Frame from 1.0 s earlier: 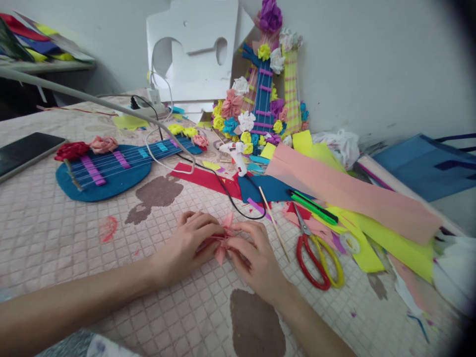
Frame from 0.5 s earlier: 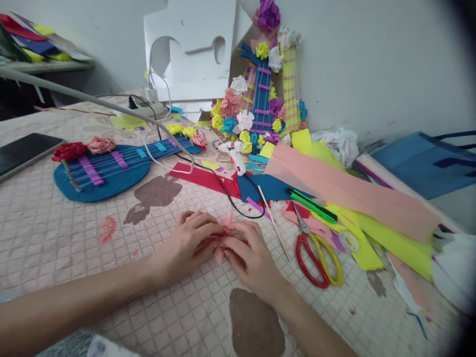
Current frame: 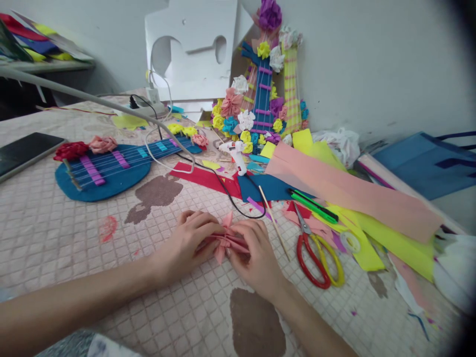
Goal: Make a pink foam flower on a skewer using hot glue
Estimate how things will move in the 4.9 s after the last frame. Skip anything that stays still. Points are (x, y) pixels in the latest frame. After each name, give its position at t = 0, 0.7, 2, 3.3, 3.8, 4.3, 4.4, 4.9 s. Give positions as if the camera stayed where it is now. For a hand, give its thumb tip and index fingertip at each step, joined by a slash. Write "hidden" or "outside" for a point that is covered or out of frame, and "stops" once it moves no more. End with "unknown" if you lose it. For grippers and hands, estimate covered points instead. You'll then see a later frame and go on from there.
right hand: (232, 248)/(229, 232) (235, 247)/(228, 234) (235, 247)/(230, 230) (233, 248)/(229, 229) (234, 244)/(228, 232) (222, 260)/(227, 265) (221, 258)/(225, 264) (225, 262)/(225, 266)

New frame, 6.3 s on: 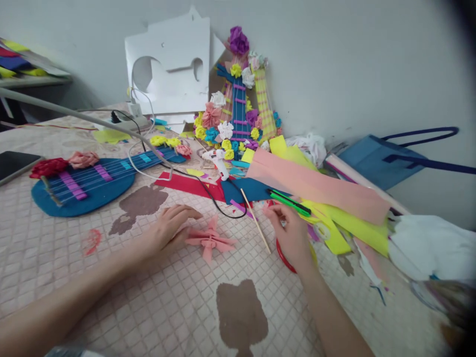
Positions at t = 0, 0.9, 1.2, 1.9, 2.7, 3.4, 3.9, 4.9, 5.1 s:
wooden skewer: (256, 221) (256, 221) (256, 221) (256, 221) (267, 210) (237, 236) (236, 229) stops
scissors with red and yellow handles: (286, 253) (291, 245) (294, 245) (288, 227) stops
left hand: (189, 228)/(203, 221) (189, 216)/(191, 216) (188, 216)/(191, 216) (189, 215)/(192, 216) (199, 220)/(201, 221) (195, 218)/(200, 219) (200, 249)/(194, 242) (200, 241)/(196, 236) (199, 236)/(197, 238)
right hand: (271, 211)/(268, 212) (289, 242)/(297, 237) (293, 242)/(299, 235) (297, 214)/(294, 214) (265, 211)/(264, 208) (231, 241)/(229, 244) (233, 233)/(227, 225) (230, 232)/(227, 227) (230, 232)/(228, 235)

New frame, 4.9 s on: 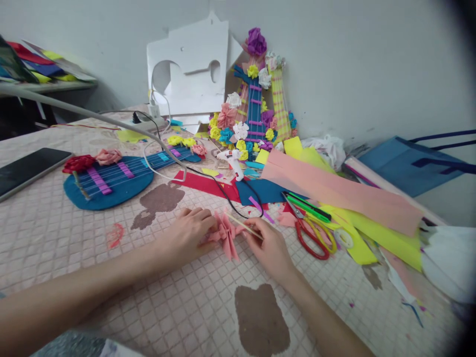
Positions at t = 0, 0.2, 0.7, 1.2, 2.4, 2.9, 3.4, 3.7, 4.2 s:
wooden skewer: (251, 231) (252, 232) (251, 233) (253, 232) (251, 247) (250, 251) (257, 256) (255, 257) (253, 258)
left hand: (218, 241)/(214, 235) (217, 235)/(214, 237) (217, 234)/(213, 236) (213, 228)/(211, 230) (223, 255)/(222, 261) (224, 254)/(214, 256) (224, 255)/(226, 258) stops
right hand: (247, 233)/(244, 228) (247, 233)/(245, 235) (246, 235)/(244, 235) (248, 233)/(247, 231) (252, 249)/(239, 242) (248, 254)/(243, 256) (246, 257)/(243, 260) (244, 258)/(243, 260) (241, 260)/(241, 263)

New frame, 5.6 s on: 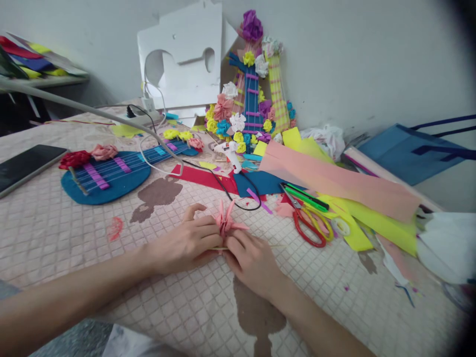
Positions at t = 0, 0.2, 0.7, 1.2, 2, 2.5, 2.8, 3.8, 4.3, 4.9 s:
wooden skewer: (247, 249) (247, 249) (249, 248) (249, 248) (250, 247) (251, 246) (250, 247) (247, 240) stops
left hand: (222, 247)/(216, 253) (221, 246)/(216, 252) (222, 246)/(222, 251) (222, 245)/(219, 251) (221, 242)/(217, 251) (221, 243)/(222, 248) (221, 242)/(223, 247) (222, 237)/(224, 239) (221, 236)/(221, 240) (223, 237)/(219, 242)
right hand: (226, 250)/(225, 251) (227, 250)/(225, 250) (229, 250)/(225, 250) (229, 250)/(224, 250) (228, 251)/(227, 249) (231, 247)/(228, 248) (231, 247)/(228, 248) (232, 242)/(225, 238) stops

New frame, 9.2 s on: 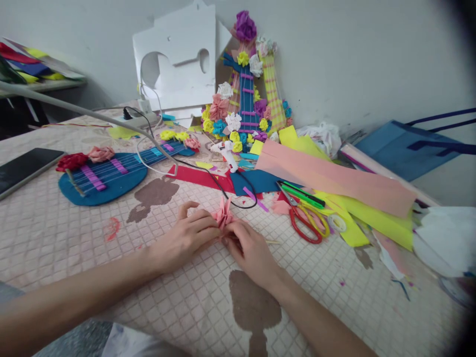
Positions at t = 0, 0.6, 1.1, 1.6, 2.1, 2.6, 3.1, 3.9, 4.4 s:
pink foam flower: (223, 217) (224, 217) (224, 220) (225, 222) (226, 223) (225, 221) (225, 224) stops
right hand: (228, 239)/(223, 238) (226, 238)/(221, 238) (227, 237)/(224, 239) (229, 236)/(226, 239) (231, 237)/(231, 244) (228, 238)/(227, 245) (232, 234)/(230, 235) stops

